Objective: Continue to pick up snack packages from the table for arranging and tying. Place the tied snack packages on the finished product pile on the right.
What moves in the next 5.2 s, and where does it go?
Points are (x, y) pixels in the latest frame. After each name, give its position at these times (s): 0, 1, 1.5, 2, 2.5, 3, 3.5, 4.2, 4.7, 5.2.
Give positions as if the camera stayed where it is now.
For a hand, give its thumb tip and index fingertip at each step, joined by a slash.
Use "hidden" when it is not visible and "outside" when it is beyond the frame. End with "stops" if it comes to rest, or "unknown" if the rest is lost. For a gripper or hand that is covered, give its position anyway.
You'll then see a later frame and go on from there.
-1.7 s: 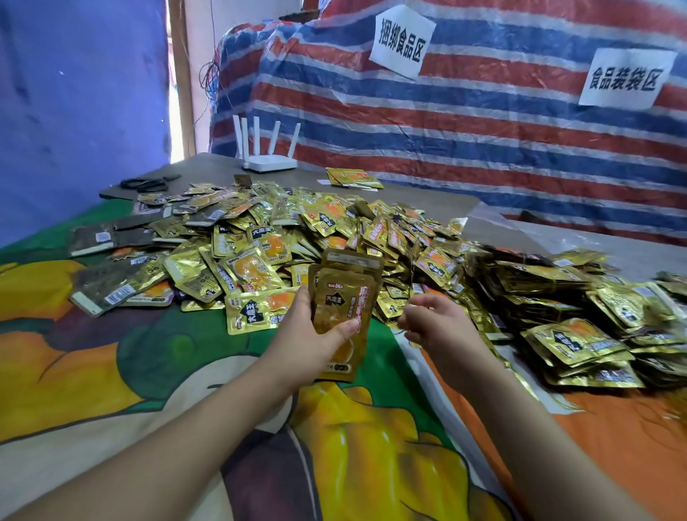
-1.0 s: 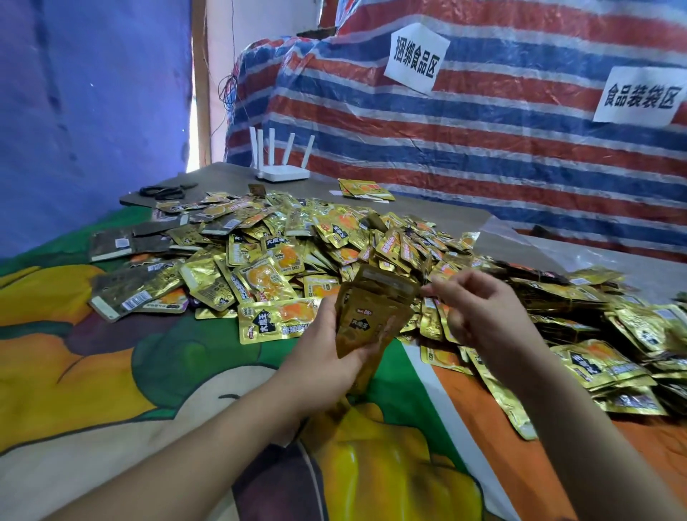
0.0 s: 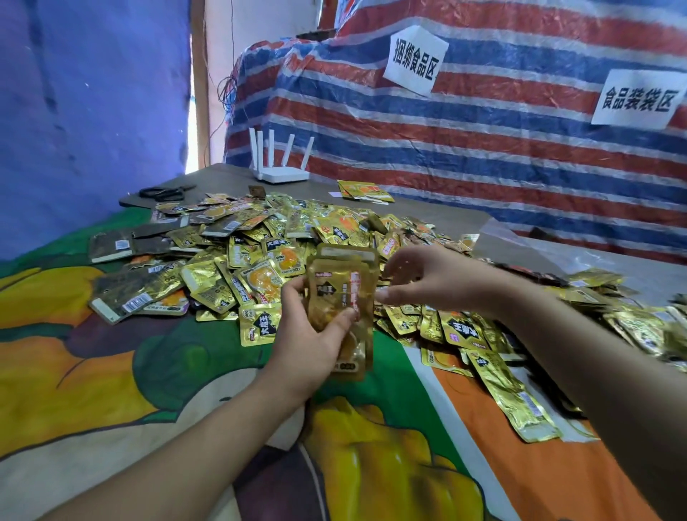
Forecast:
stack of gold snack packets: (342, 308) (366, 338) (581, 300) (578, 322) (581, 331) (567, 333) (574, 319) (593, 327) stops
clump of yellow rubber bands: hidden hidden hidden hidden hidden hidden hidden hidden outside (609, 383)
left hand: (351, 310)/(322, 280) (368, 325)/(360, 314) (359, 334)/(360, 325) (353, 340)/(359, 332) (355, 343)/(361, 337) (354, 347)/(361, 343) (352, 345)/(360, 342) (358, 352)/(364, 348) (363, 364)/(367, 355) (366, 364)/(370, 355)
right hand: (374, 296)/(378, 278) (370, 320)/(378, 310) (595, 291)/(596, 304) (589, 309)/(614, 338) (609, 330)/(629, 339) (530, 368)/(553, 331) (539, 326)/(570, 317) outside outside (626, 376)/(625, 376)

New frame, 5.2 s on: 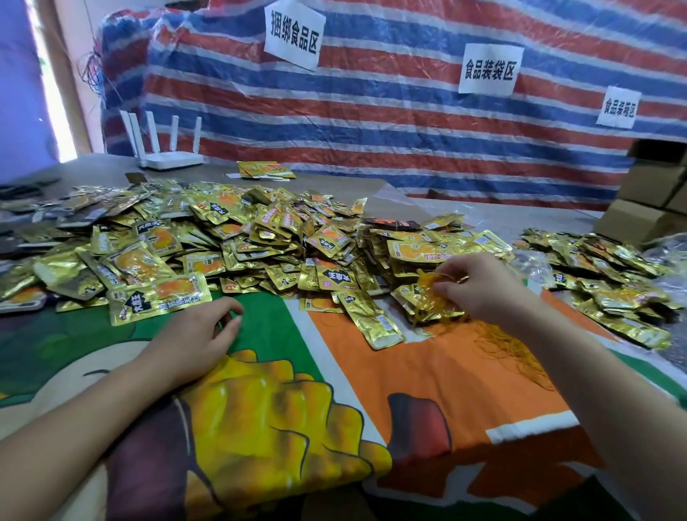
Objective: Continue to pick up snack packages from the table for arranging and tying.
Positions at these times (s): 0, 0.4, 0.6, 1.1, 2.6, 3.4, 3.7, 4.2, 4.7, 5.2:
clump of yellow rubber bands: (438, 295) (370, 369) stops
stack of gold snack packets: hidden hidden hidden hidden (168, 303) (166, 306) (160, 308) (135, 288) (147, 300) (145, 302)
left hand: (239, 318)/(244, 310) (238, 316)/(242, 313) (238, 314)/(244, 313) (177, 291)/(173, 282) (152, 306)/(166, 287) (150, 310)/(164, 275) (134, 316)/(155, 297) (111, 295)/(128, 280) (129, 307)/(147, 287) (116, 310)/(138, 301)
right hand: (432, 283)/(429, 283) (357, 351)/(349, 338) (365, 318)/(360, 318) (345, 299)/(371, 291) (318, 281)/(321, 279) (299, 295)/(301, 291) (282, 291)/(277, 275) (275, 310)/(270, 289) (308, 290)/(305, 277) (303, 284)/(302, 276)

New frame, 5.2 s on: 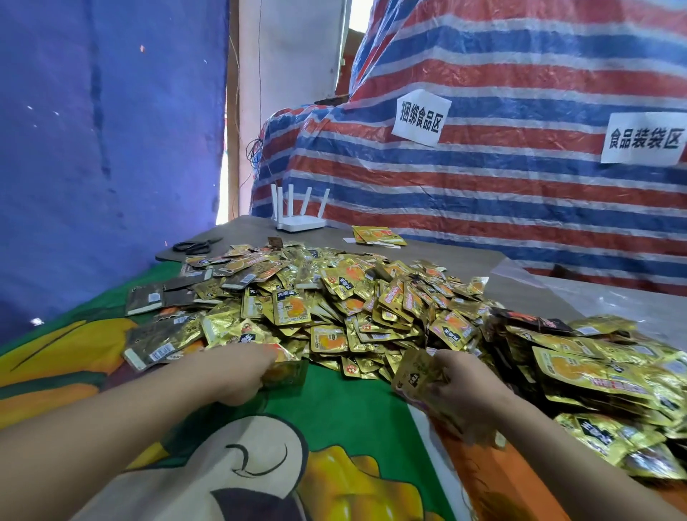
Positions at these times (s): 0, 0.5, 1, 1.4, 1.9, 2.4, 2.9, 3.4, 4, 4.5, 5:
stack of gold snack packets: (277, 373) (275, 368) (267, 374) (353, 346) (353, 398) (353, 399) (352, 401) (355, 406) (353, 408) stops
left hand: (255, 378)/(271, 370) (256, 363)/(268, 357) (252, 377)/(263, 368) (348, 348)/(350, 333) (345, 411)/(335, 360) (354, 438)/(337, 373) (356, 463)/(336, 374) (341, 453)/(340, 383) (353, 450)/(336, 381) stops
right hand: (429, 383)/(428, 373) (400, 397)/(402, 376) (376, 410)/(382, 377) (366, 352)/(370, 332) (339, 402)/(356, 383) (340, 431)/(350, 400) (338, 436)/(351, 416) (334, 446)/(355, 404) (365, 423)/(356, 404) (457, 449)/(446, 441) (444, 406)/(441, 400)

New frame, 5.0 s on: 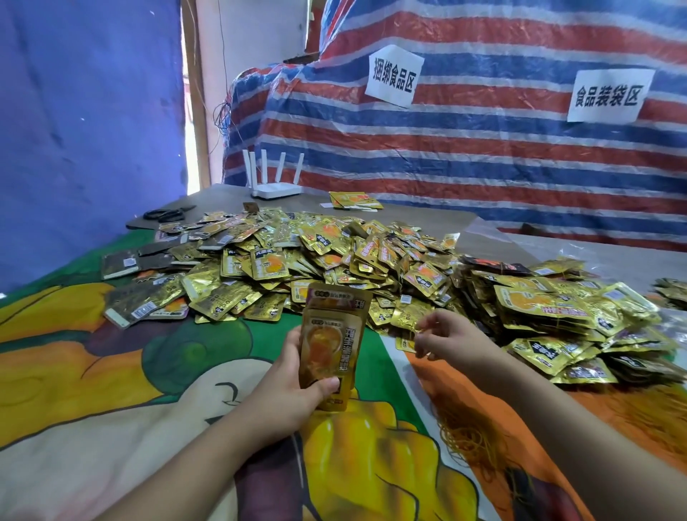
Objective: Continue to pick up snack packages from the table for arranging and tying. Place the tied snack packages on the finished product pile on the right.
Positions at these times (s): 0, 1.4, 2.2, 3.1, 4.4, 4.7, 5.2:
stack of gold snack packets: (332, 346) (339, 343) (314, 330) (322, 332) (529, 237) (547, 245) (530, 266)
left hand: (338, 376)/(317, 321) (337, 370)/(312, 310) (320, 354)/(295, 321) (329, 359)/(322, 324) (360, 303)/(349, 280) (343, 327)/(344, 303) (342, 324)/(343, 307)
right hand: (415, 338)/(412, 333) (314, 337)/(326, 304) (326, 289)/(346, 291) (332, 347)/(331, 327) (525, 232)/(522, 240) (558, 228)/(560, 239) (548, 255)/(551, 256)

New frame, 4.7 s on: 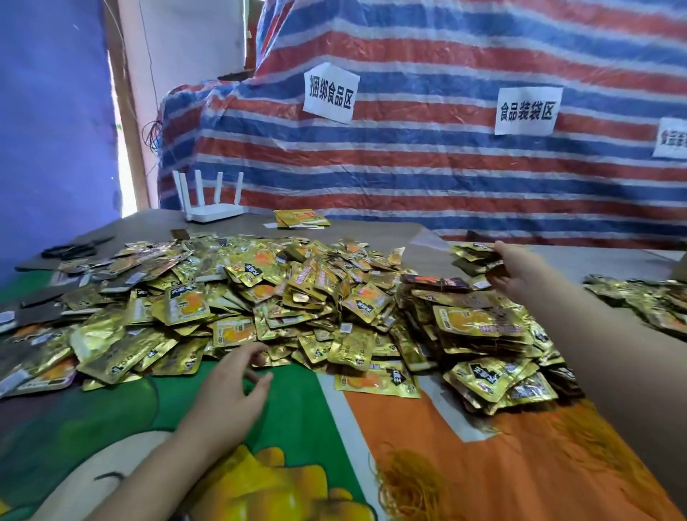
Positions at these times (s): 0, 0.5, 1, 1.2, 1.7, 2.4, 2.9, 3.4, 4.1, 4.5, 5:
stack of gold snack packets: (480, 260) (467, 281) stops
stack of gold snack packets: hidden hidden hidden hidden hidden hidden (366, 295) (351, 301) (358, 311) (352, 296) (325, 299)
left hand: (270, 373)/(270, 344) (269, 369)/(270, 348) (267, 371)/(271, 362) (262, 369)/(266, 363) (225, 352)/(249, 317) (183, 360)/(197, 349) (184, 294)/(164, 290) (186, 297)/(177, 294) (176, 318)/(164, 286) (133, 331)/(118, 305) (127, 342)/(96, 322)
right hand: (489, 242)/(492, 252) (483, 269)/(487, 269) (368, 316)/(368, 326) (346, 364)/(345, 365) (358, 352)/(328, 324) (326, 361)/(321, 360) (358, 281)/(368, 279) (352, 310)/(352, 302) (364, 309)/(368, 306) (352, 289)/(354, 293) (328, 292)/(334, 297)

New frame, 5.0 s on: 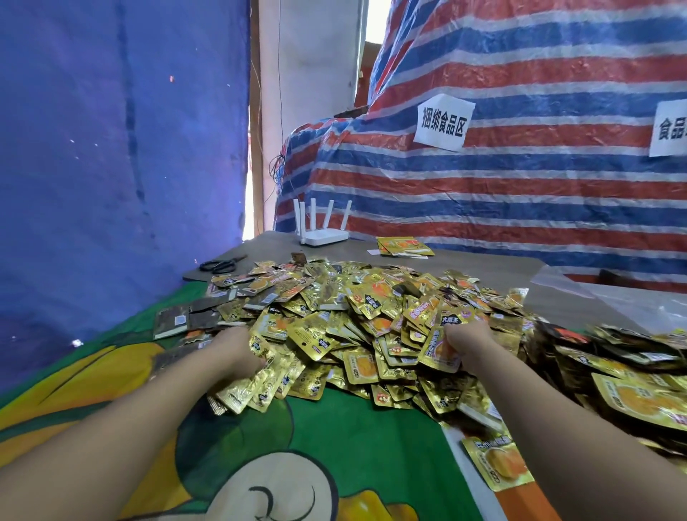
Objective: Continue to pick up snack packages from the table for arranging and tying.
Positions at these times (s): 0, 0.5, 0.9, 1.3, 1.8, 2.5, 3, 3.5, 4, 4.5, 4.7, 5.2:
stack of gold snack packets: (445, 342) (431, 351) (445, 357) (391, 379) (420, 427) (360, 469) (355, 470) (350, 474) stops
left hand: (267, 359)/(244, 336) (221, 379)/(199, 341) (232, 370)/(222, 357) (316, 394)/(313, 373) (334, 429)/(309, 387) (373, 497)/(355, 445) (360, 483)/(352, 449) (358, 478)/(349, 450) stops
right hand: (449, 333)/(456, 341) (430, 340)/(444, 347) (443, 353)/(450, 346) (392, 369)/(396, 354) (426, 415)/(422, 397) (342, 502)/(355, 445) (501, 475)/(480, 452) (527, 519)/(524, 517) (513, 470)/(509, 453) (469, 443)/(461, 431) (448, 472)/(442, 448) (451, 482)/(440, 475)

